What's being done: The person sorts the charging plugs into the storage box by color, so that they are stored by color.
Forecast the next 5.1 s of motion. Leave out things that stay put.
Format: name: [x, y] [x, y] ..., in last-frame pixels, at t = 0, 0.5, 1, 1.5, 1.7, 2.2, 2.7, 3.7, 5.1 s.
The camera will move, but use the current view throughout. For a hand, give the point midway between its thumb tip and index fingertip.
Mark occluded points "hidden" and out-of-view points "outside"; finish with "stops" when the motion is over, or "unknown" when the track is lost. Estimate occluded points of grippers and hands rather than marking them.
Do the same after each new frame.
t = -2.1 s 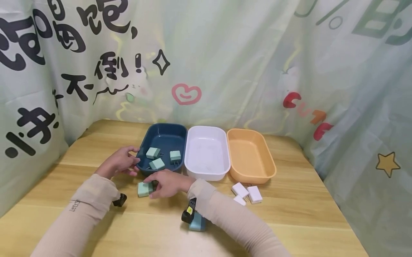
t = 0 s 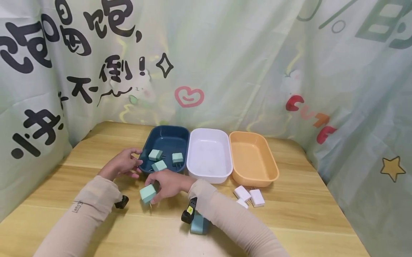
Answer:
mint green charging plug: [148, 194] [149, 187] [151, 175] [156, 164] [159, 158] [164, 149] [165, 145] stops
right hand: [151, 196] [152, 189] [154, 177] [159, 164] [161, 159] [167, 149] [167, 146] [170, 142] [209, 173]

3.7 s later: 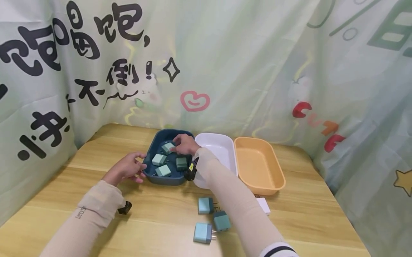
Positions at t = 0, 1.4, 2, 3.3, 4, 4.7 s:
light blue charging plug: [221, 221] [221, 221] [221, 221] [223, 215] [223, 206] [224, 196]
right hand: [174, 146] [214, 179] [225, 212] [227, 217] [228, 207] [228, 197]

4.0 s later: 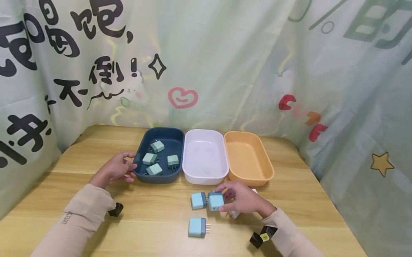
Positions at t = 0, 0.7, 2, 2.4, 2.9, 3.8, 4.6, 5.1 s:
light blue charging plug: [216, 201] [215, 192] [213, 163] [211, 158] [207, 152] [204, 148] [201, 148] [200, 150]
right hand: [220, 202] [220, 193] [217, 164] [214, 159] [212, 153] [207, 149] stops

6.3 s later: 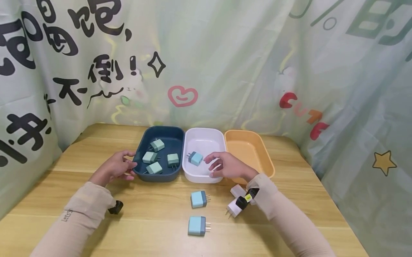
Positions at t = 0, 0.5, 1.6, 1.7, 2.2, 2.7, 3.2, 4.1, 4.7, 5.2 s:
light blue charging plug: [197, 226] [197, 226] [198, 228] [197, 227] [197, 218] [201, 202] [202, 190] [204, 165] [204, 159] [205, 154]
right hand: [210, 170] [209, 192] [200, 232] [200, 232] [201, 223] [204, 206] [205, 193] [207, 167] [206, 161] [208, 156]

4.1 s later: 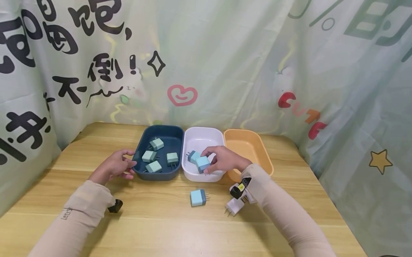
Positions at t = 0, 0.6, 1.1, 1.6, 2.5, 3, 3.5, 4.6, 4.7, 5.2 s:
light blue charging plug: [203, 164] [203, 158] [205, 153] [204, 149] [208, 150] [215, 151] stops
right hand: [206, 166] [206, 160] [208, 155] [207, 151] [209, 147] [208, 150] [205, 164] [199, 198] [200, 200] [202, 208]

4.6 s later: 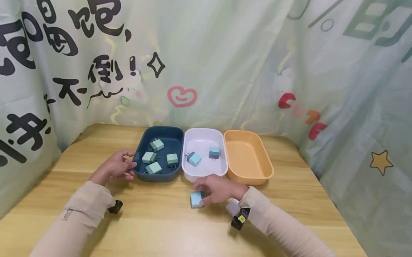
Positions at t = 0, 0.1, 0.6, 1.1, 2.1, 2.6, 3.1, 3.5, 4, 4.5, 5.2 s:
light blue charging plug: [198, 200] [198, 201] [197, 205] [196, 204] [195, 193] [197, 181] [200, 169] [201, 163] [201, 154] [200, 149] [200, 147]
right hand: [199, 199] [200, 201] [201, 209] [201, 208] [199, 197] [201, 184] [203, 172] [204, 165] [204, 156] [203, 150] [204, 148]

